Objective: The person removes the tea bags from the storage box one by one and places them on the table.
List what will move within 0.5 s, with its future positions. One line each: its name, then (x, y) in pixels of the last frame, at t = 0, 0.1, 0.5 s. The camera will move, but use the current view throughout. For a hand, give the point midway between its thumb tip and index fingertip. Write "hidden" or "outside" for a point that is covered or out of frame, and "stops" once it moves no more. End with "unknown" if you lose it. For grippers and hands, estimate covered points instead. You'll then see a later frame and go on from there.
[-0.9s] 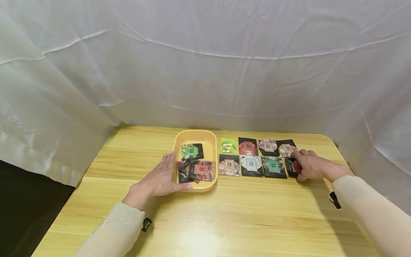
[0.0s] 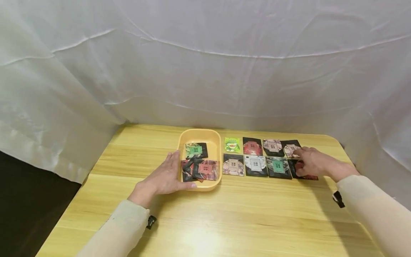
right hand: (294, 162) (288, 159) (251, 153)

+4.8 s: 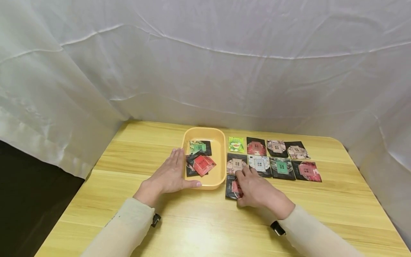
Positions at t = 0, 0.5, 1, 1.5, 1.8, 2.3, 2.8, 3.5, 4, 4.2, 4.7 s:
bright red tea bag: (203, 163) (203, 163) (203, 163) (203, 163) (203, 163) (203, 163) (200, 165) (197, 163) (198, 162) (199, 159) (207, 153)
right hand: (240, 189) (239, 189) (238, 189) (239, 183) (234, 164) (210, 157) (202, 161) (198, 161) (201, 161) (202, 158) (210, 153)

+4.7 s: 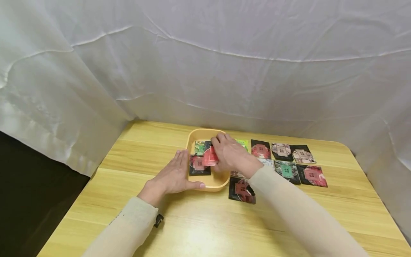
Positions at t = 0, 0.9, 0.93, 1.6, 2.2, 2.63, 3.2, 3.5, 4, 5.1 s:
bright red tea bag: (211, 155) (246, 165) (247, 165) (274, 192) (269, 195) (268, 195) (267, 195) (266, 199) stops
black and green tea bag: (200, 148) (200, 148) (200, 148) (200, 148) (200, 148) (200, 148) (200, 148) (200, 148) (200, 148) (206, 154)
right hand: (214, 155) (249, 163) (250, 163) (274, 189) (270, 193) (268, 193) (267, 191) (255, 170) (218, 151) (210, 172)

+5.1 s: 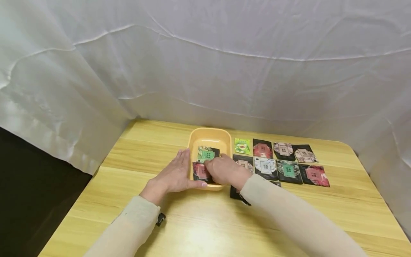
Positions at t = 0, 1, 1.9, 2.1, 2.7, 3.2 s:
black and green tea bag: (208, 154) (205, 156) (204, 155) (204, 155) (214, 151) (227, 153)
right hand: (212, 171) (209, 160) (207, 158) (207, 157) (217, 155) (227, 156)

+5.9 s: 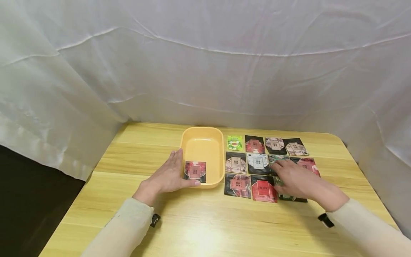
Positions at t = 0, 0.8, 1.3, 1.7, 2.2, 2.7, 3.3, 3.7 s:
black and pink-red tea bag: (195, 171) (192, 171) (198, 167) (195, 167) (196, 165) (198, 163) (202, 157) (214, 153)
right hand: (271, 176) (196, 173) (200, 161) (197, 168) (198, 164) (201, 163) (204, 159) (212, 154)

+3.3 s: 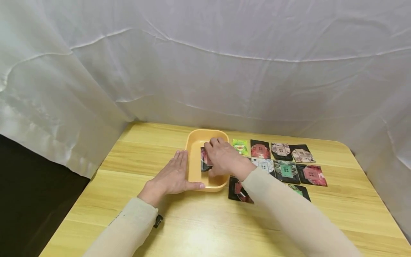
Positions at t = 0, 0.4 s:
black and pink-red tea bag: (207, 159) (219, 156)
right hand: (209, 161) (217, 158)

